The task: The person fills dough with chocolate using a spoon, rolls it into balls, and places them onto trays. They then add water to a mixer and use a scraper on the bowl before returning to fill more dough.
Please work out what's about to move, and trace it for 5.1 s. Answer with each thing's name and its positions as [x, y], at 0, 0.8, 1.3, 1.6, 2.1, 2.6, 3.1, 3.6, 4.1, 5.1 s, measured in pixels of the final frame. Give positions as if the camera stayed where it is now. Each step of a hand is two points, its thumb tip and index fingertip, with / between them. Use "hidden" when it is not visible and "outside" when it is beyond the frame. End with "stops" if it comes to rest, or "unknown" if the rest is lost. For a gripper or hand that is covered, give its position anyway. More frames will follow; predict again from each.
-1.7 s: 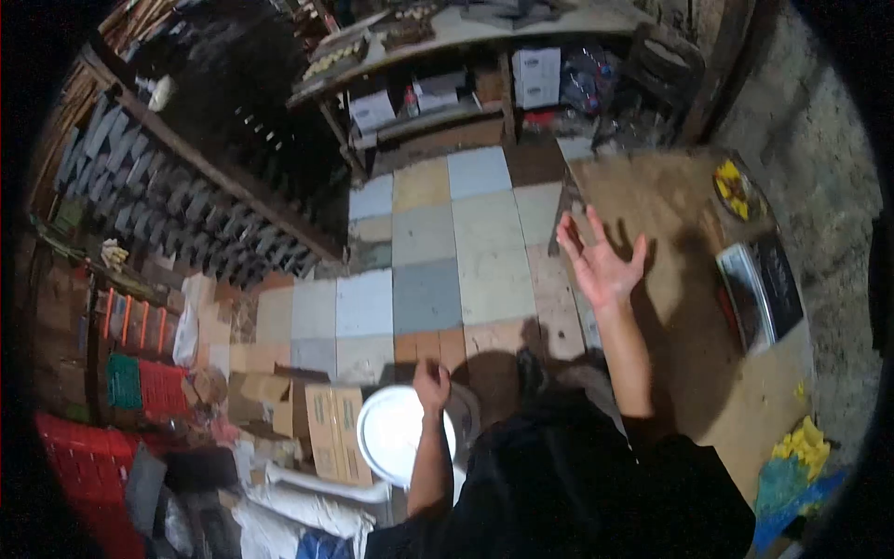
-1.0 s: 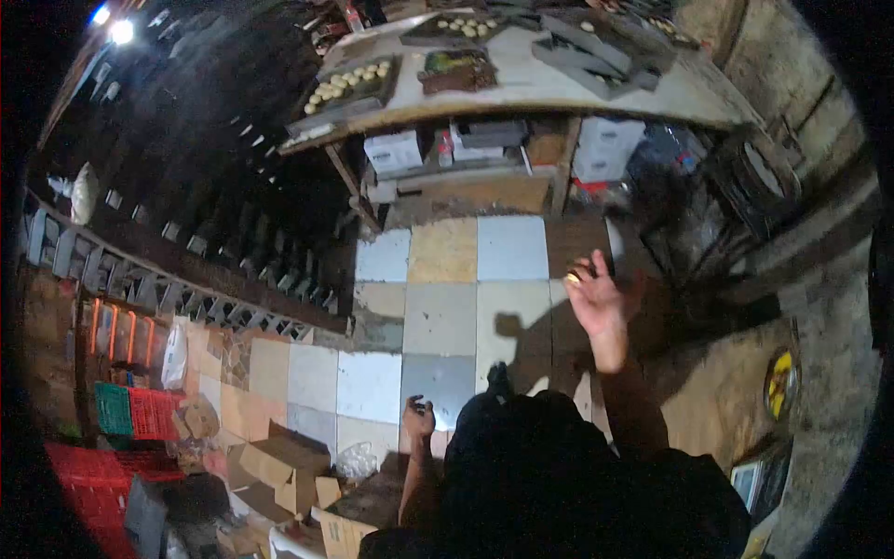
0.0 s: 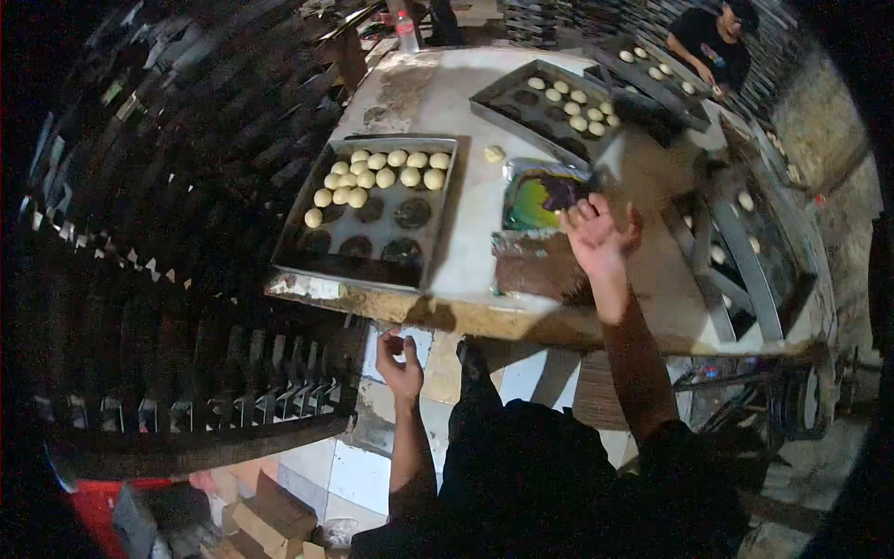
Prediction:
dough ball: [411, 176] [411, 176] [411, 176] [411, 176] [562, 218] [570, 345] [522, 434] [540, 345] [559, 288] [587, 268]
left hand: [407, 340]/[401, 333] [406, 251]/[400, 249] [393, 194]/[392, 192] [418, 178]/[407, 180] [571, 235]/[559, 182] [591, 355]/[543, 324] [529, 438]/[540, 427] [528, 347]/[533, 334] [553, 289]/[551, 280] [604, 291]/[569, 258]
right hand: [632, 203]/[597, 199] [523, 129]/[524, 137] [482, 133]/[487, 139] [506, 188]/[513, 193] [564, 221]/[554, 218] [586, 331]/[576, 318] [535, 403]/[512, 405] [627, 309]/[622, 287] [635, 290]/[626, 292] [604, 287]/[607, 264]

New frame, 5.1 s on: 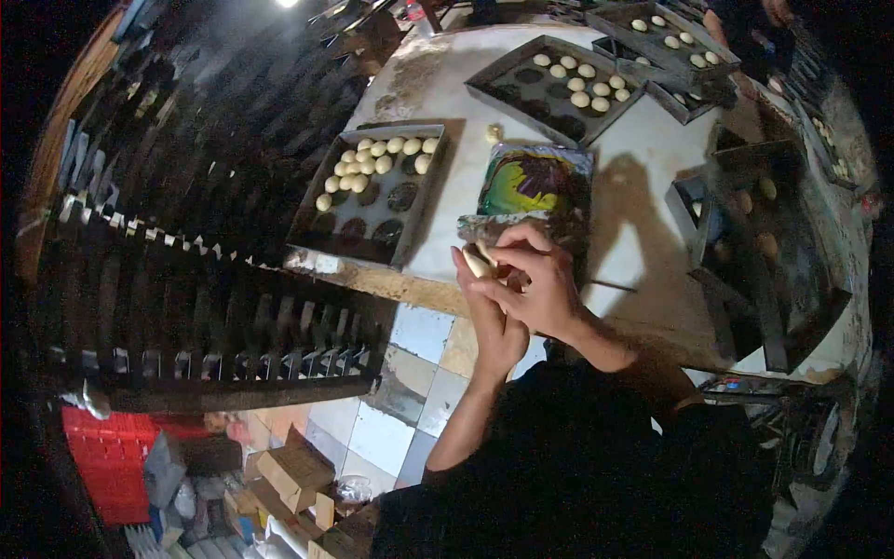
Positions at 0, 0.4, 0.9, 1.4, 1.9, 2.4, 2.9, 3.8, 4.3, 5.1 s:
metal spoon: [609, 285] [609, 285] [609, 285] [609, 285] [609, 285] [609, 285] [609, 285] [609, 285] [609, 285] [593, 276]
dough ball: [478, 261] [379, 441] [354, 498] [637, 413] [761, 305] [791, 230] [789, 237] stops
dough ball: [423, 164] [423, 164] [423, 164] [423, 164] [423, 164] [423, 164] [423, 164] [540, 234] [495, 318] [468, 329]
left hand: [507, 286]/[467, 250] [396, 451]/[386, 419] [342, 509]/[367, 472] [670, 436]/[626, 339] [765, 327]/[759, 315] [760, 274]/[761, 243] [412, 174]/[412, 174] [542, 203]/[522, 180] [505, 328]/[513, 310] [428, 335]/[444, 322]
right hand: [485, 283]/[494, 259] [401, 445]/[404, 422] [372, 497]/[363, 487] [646, 422]/[662, 417] [772, 320]/[785, 285] [793, 227]/[795, 219] [782, 193]/[793, 176] [560, 210]/[545, 173] [521, 292]/[514, 274] [609, 295]/[595, 277]

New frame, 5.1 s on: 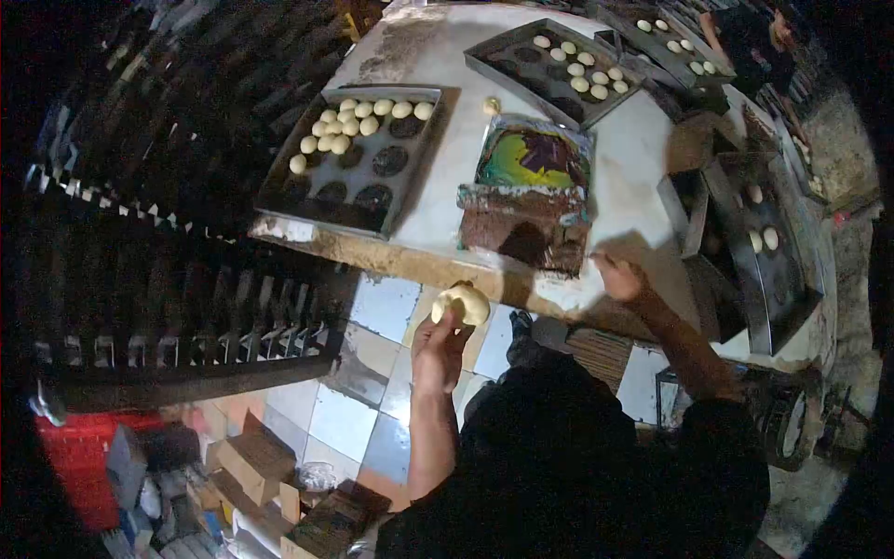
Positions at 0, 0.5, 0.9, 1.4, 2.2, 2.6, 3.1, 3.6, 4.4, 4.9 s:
metal spoon: [590, 256] [590, 245] [593, 257] [606, 264] stops
dough ball: [461, 305] [503, 257] [515, 232] [517, 245] [430, 450] [583, 396] [742, 276] [781, 178] [769, 185] [769, 185]
dough ball: [369, 126] [369, 126] [369, 126] [369, 126] [369, 126] [369, 126] [369, 126] [369, 126] [368, 124] [634, 171]
left hand: [444, 310]/[457, 296] [505, 240]/[512, 237] [517, 205]/[529, 202] [549, 267]/[511, 222] [459, 486]/[422, 442] [619, 423]/[597, 383] [772, 278]/[764, 272] [764, 218]/[761, 193] [371, 130]/[360, 136] [630, 208]/[603, 126]
right hand: [606, 275]/[592, 256] [609, 254]/[599, 250] [604, 272]/[604, 246] [551, 256]/[557, 235] [432, 486]/[435, 473] [612, 430]/[627, 406] [788, 283]/[792, 262] [783, 181]/[786, 172] [760, 203]/[761, 183] [634, 199]/[624, 192]

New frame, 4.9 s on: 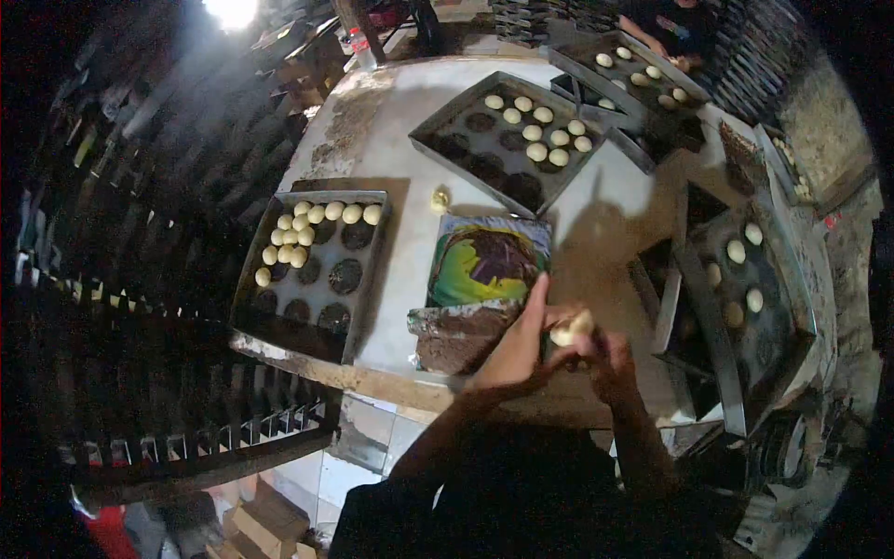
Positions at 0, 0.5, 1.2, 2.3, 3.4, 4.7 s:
metal spoon: [567, 368] [567, 368] [539, 380] [528, 366] [565, 377] [565, 377]
dough ball: [570, 328] [647, 420] [459, 506] [498, 371] [388, 546] [713, 407]
left hand: [570, 358]/[537, 272] [659, 423]/[651, 388] [438, 501]/[456, 499] [478, 366]/[493, 357] outside/[386, 549] [717, 416]/[715, 400]
right hand: [576, 345]/[569, 327] [661, 408]/[657, 396] [531, 418]/[531, 400] [549, 384]/[539, 366] outside/[398, 549] [760, 434]/[774, 413]

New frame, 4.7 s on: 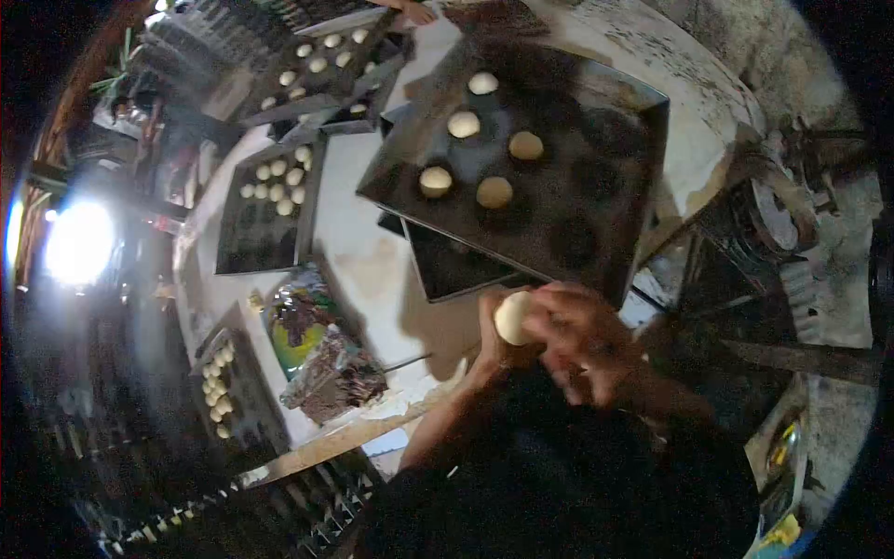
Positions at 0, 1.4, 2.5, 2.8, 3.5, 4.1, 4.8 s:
metal spoon: [405, 363] [405, 363] [405, 363] [392, 362] [381, 373] [365, 383] [399, 370]
dough ball: [517, 319] [568, 228] stops
dough ball: [223, 404] [220, 378] [362, 517] [362, 516] [319, 437] [306, 426] outside
left hand: [549, 315]/[534, 298] [229, 381]/[204, 377] [356, 522]/[364, 510] [352, 526]/[357, 513] [309, 444]/[315, 438] [289, 436]/[295, 415] outside
right hand: [543, 350]/[536, 313] [259, 362]/[271, 347] [338, 508]/[343, 501] [406, 373]/[388, 366] [369, 386]/[372, 381] [352, 416]/[337, 394] outside

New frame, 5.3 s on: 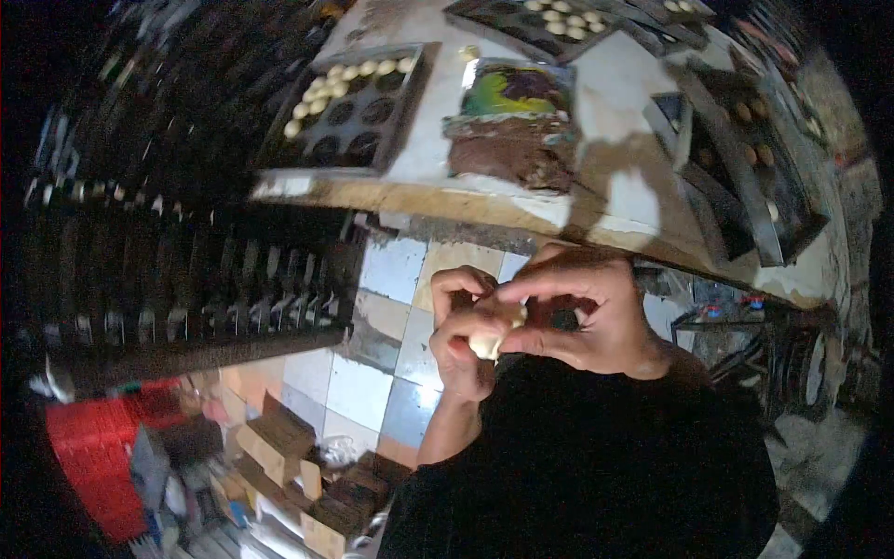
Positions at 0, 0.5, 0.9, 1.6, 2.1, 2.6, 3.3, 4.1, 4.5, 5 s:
metal spoon: [587, 197] [587, 197] [587, 197] [587, 197] [587, 197] [587, 197] [587, 197] [579, 171] [562, 145] [608, 135]
dough ball: [493, 335] [708, 166] [754, 220] [786, 194] stops
dough ball: [317, 105] [317, 105] [317, 105] [317, 105] [320, 96] [623, 65] [496, 207] [473, 150] [535, 146] [507, 129]
left hand: [457, 359]/[495, 327] [772, 167]/[754, 149] [769, 236]/[771, 220] [421, 84]/[417, 83] [332, 84]/[326, 95] [632, 86]/[605, 51] [488, 214]/[499, 208] [464, 143]/[461, 134] [515, 140]/[531, 141] [525, 142]/[494, 125]
right hand: [510, 345]/[507, 309] [746, 175]/[741, 162] [783, 198]/[783, 182] [808, 166]/[814, 154] [705, 74]/[705, 57] [630, 96]/[630, 56] [523, 173]/[508, 171] [594, 184]/[580, 168] [585, 160]/[571, 144] [519, 135]/[523, 118]

